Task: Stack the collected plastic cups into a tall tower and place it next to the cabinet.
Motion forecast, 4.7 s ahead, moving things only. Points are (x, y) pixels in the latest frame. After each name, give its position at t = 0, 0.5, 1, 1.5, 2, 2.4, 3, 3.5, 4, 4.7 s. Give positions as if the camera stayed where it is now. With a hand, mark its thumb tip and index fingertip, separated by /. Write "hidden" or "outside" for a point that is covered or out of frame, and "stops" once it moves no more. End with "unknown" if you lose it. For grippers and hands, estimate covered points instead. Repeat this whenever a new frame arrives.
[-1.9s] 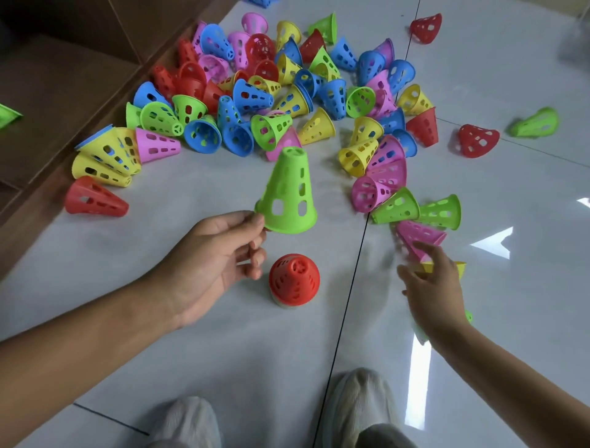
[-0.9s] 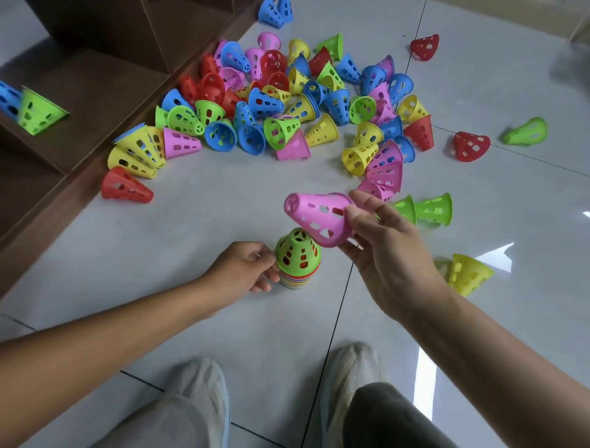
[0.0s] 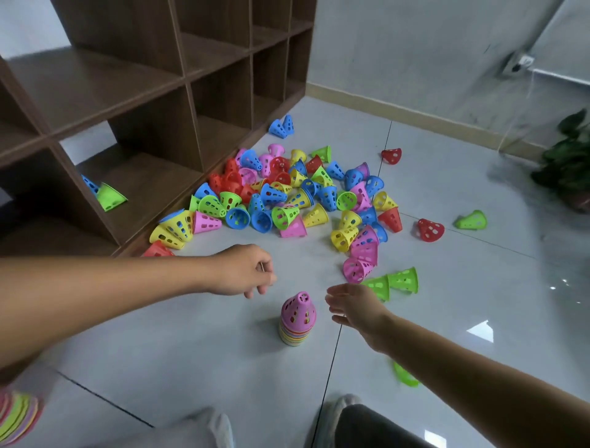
green perforated cup: (405, 374) (405, 374) (405, 374) (405, 374) (427, 329) (416, 312) (316, 253) (304, 303) (300, 314) hidden
yellow perforated cup: (456, 357) (456, 357) (456, 357) (463, 353) (451, 355) (433, 337) (362, 259) (312, 257) (302, 295) (300, 323)
left hand: (273, 277)/(268, 281) (333, 278)/(321, 282) (420, 373)/(408, 364) (418, 363)/(415, 346) (422, 350)/(416, 336) (410, 301)/(415, 300) (295, 249)/(298, 244) (288, 299)/(288, 296) (259, 292)/(257, 290) (170, 227)/(162, 212)
right hand: (327, 301)/(325, 296) (401, 290)/(389, 290) (474, 373)/(472, 353) (478, 363)/(478, 348) (467, 363)/(462, 351) (452, 327)/(444, 328) (393, 258)/(385, 247) (340, 258)/(329, 247) (320, 278)/(311, 274) (316, 286)/(305, 276)

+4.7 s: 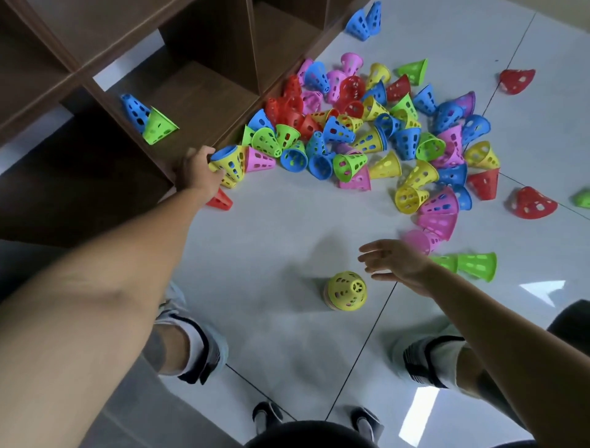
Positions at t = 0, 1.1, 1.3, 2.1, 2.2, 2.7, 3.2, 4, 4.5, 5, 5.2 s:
yellow cup with blue cup nested inside: (228, 162) (280, 193) (309, 206) (350, 279) (349, 281) (345, 290) hidden hidden hidden hidden hidden
green perforated cup: (348, 166) (347, 166) (348, 164) (378, 185) (379, 192) (357, 275) (352, 287) (347, 290) stops
red perforated cup: (219, 200) (219, 200) (219, 200) (219, 200) (219, 200) (219, 200) (218, 194) (225, 203) (295, 217) (361, 257) (356, 266)
pink perforated cup: (419, 241) (419, 241) (419, 241) (419, 241) (419, 241) (419, 241) (419, 241) (420, 244) (412, 238) (399, 229) (395, 227)
left hand: (222, 172)/(215, 154) (276, 183)/(273, 179) (302, 193)/(300, 191) (339, 275)/(344, 272) (337, 279)/(339, 274) (332, 284)/(330, 283) (232, 219)/(228, 211) (223, 213)/(225, 207) (283, 212)/(287, 209) (344, 247)/(349, 240) (339, 259)/(344, 252)
right hand: (371, 267)/(360, 254) (340, 187)/(351, 165) (351, 183)/(355, 174) (404, 194)/(400, 204) (404, 202)/(400, 216) (381, 281)/(388, 298) (376, 284)/(375, 301) (411, 265)/(417, 243) (418, 261)/(424, 234) (421, 240)/(417, 236) (417, 231)/(410, 247)

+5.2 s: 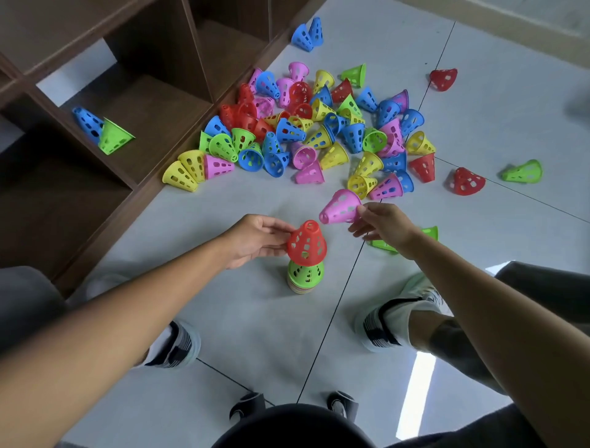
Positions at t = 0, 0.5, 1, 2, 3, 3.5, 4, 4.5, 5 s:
red perforated cup: (307, 244) (305, 266) (297, 273) hidden hidden hidden hidden hidden hidden
pink perforated cup: (341, 208) (316, 227) (312, 263) (307, 272) (307, 272) (307, 272) (307, 272) hidden hidden
yellow perforated cup: (179, 176) (179, 176) (179, 176) (184, 175) (199, 190) (246, 200) (289, 222) (305, 251) (308, 265)
yellow perforated cup: (360, 186) (360, 186) (360, 186) (359, 186) (337, 194) (313, 197) (311, 257) (309, 271) hidden
left hand: (290, 239)/(294, 232) (290, 256)/(289, 253) (222, 200)/(219, 199) (184, 188)/(181, 174) (194, 195)/(195, 192) (229, 198)/(227, 189) (271, 208)/(281, 202) (290, 236)/(296, 232) (295, 247)/(297, 248)
right hand: (358, 207)/(353, 222) (332, 226)/(334, 240) (331, 255)/(333, 273) (348, 196)/(352, 182) (356, 200)/(343, 189) (329, 192)/(328, 205) (325, 253)/(336, 264) (328, 257)/(324, 276) (383, 226)/(387, 218)

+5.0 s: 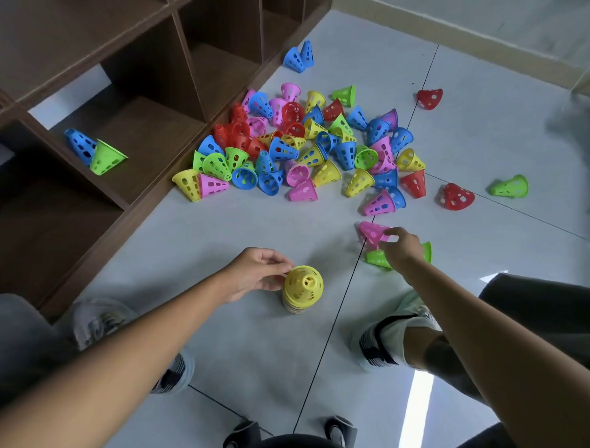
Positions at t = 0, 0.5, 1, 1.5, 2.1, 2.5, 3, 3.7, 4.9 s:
pink perforated cup: (373, 233) (374, 229) (347, 214) (313, 213) (307, 221) (310, 264) (306, 290) hidden hidden
green perforated cup: (377, 259) (377, 259) (345, 244) (330, 235) (336, 237) (350, 271) (345, 295) (339, 267) (302, 289)
yellow perforated cup: (187, 184) (187, 184) (192, 184) (194, 193) (213, 209) (258, 214) (306, 263) (302, 287) hidden
left hand: (290, 268)/(291, 268) (235, 229)/(236, 227) (195, 194)/(191, 174) (190, 195)/(182, 180) (203, 213)/(198, 211) (240, 212)/(244, 210) (289, 251)/(298, 251) (288, 280)/(288, 273) (223, 199)/(218, 187)
right hand: (377, 243)/(380, 235) (370, 244)/(376, 233) (352, 234)/(347, 228) (329, 218)/(329, 217) (323, 215)/(315, 211) (325, 251)/(313, 248) (323, 277)/(318, 275) (341, 249)/(329, 252) (303, 229)/(298, 227)

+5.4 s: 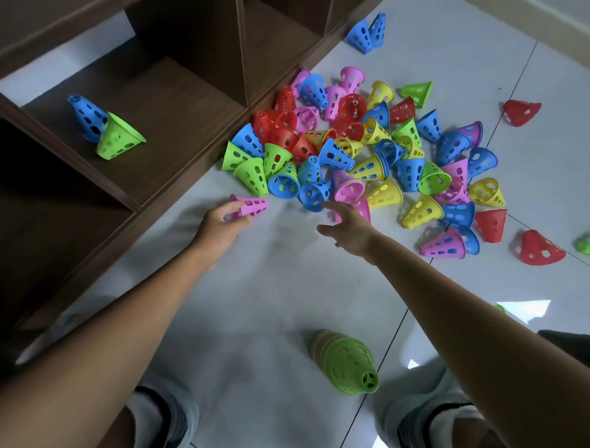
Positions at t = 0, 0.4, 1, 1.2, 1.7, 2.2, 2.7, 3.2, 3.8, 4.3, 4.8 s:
pink perforated cup: (249, 207) (259, 233) (323, 278) (347, 310) (356, 360) (349, 375) (345, 389) hidden hidden hidden hidden
blue perforated cup: (313, 195) (312, 195) (332, 199) (342, 212) (398, 236) (371, 357) (357, 366) (351, 368) stops
green perforated cup: (252, 176) (252, 176) (252, 176) (252, 176) (252, 176) (252, 176) (252, 176) (252, 176) (244, 197) (293, 234) (355, 313)
pink perforated cup: (348, 188) (348, 188) (348, 188) (348, 188) (348, 188) (348, 188) (348, 188) (348, 188) (348, 188) (340, 186) (346, 203)
left hand: (250, 214)/(253, 202) (242, 234)/(245, 225) (298, 276)/(303, 254) (323, 306)/(330, 288) (339, 346)/(349, 335) (329, 347)/(331, 342) (265, 266)/(257, 240) (252, 250)/(239, 217) (245, 220)/(241, 202) (273, 238)/(270, 234) (315, 287)/(316, 269)
right hand: (317, 226)/(321, 201) (308, 221)/(317, 192) (360, 215)/(346, 195) (370, 221)/(361, 206) (428, 255)/(419, 265) (404, 362)/(399, 371) (387, 361)/(389, 383) (363, 275)/(355, 272) (337, 214)/(347, 186) (335, 196)/(333, 187) (365, 200)/(362, 199)

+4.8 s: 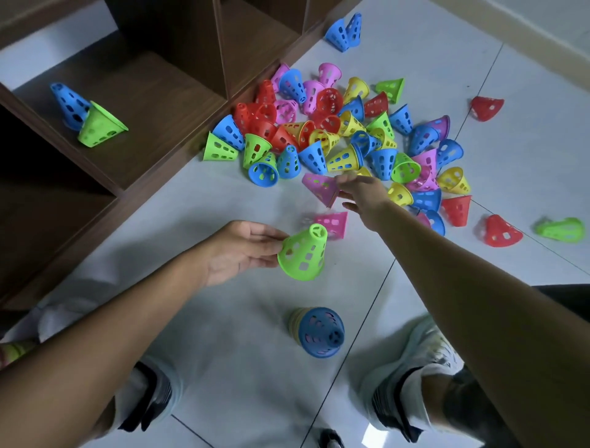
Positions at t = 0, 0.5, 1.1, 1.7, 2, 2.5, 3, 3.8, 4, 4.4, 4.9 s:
stack of multicolored cups: (312, 330) (312, 330) (312, 330) (321, 325) (352, 318) (377, 269) (389, 234) (384, 233) stops
green perforated cup: (303, 253) (329, 302) (309, 319) hidden hidden hidden hidden hidden hidden hidden hidden
pink perforated cup: (322, 188) (339, 202) (336, 323) (329, 323) (360, 316) (384, 260) (392, 222) stops
pink perforated cup: (332, 224) (332, 224) (332, 224) (332, 224) (332, 224) (332, 224) (332, 224) (332, 224) (289, 240) (289, 236) (318, 219)
pink cup with blue cup nested inside: (423, 220) (423, 220) (423, 220) (423, 220) (423, 220) (423, 220) (423, 220) (416, 233) (416, 236) (431, 191) (414, 189)
left hand: (285, 255)/(289, 243) (314, 309)/(321, 297) (300, 314)/(305, 316) (313, 313)/(322, 317) (347, 309)/(361, 315) (368, 260)/(367, 261) (380, 220)/(375, 223) (334, 245)/(308, 241) (318, 253)/(297, 247) (298, 243)/(284, 235) (304, 224)/(304, 217)
right hand: (338, 184)/(335, 183) (362, 206)/(353, 192) (361, 315)/(338, 303) (347, 317)/(338, 313) (373, 319)/(360, 316) (407, 256)/(390, 260) (411, 219)/(395, 224) (436, 231)/(421, 228) (435, 233)/(424, 230) (459, 189)/(453, 183) (444, 190)/(435, 183)

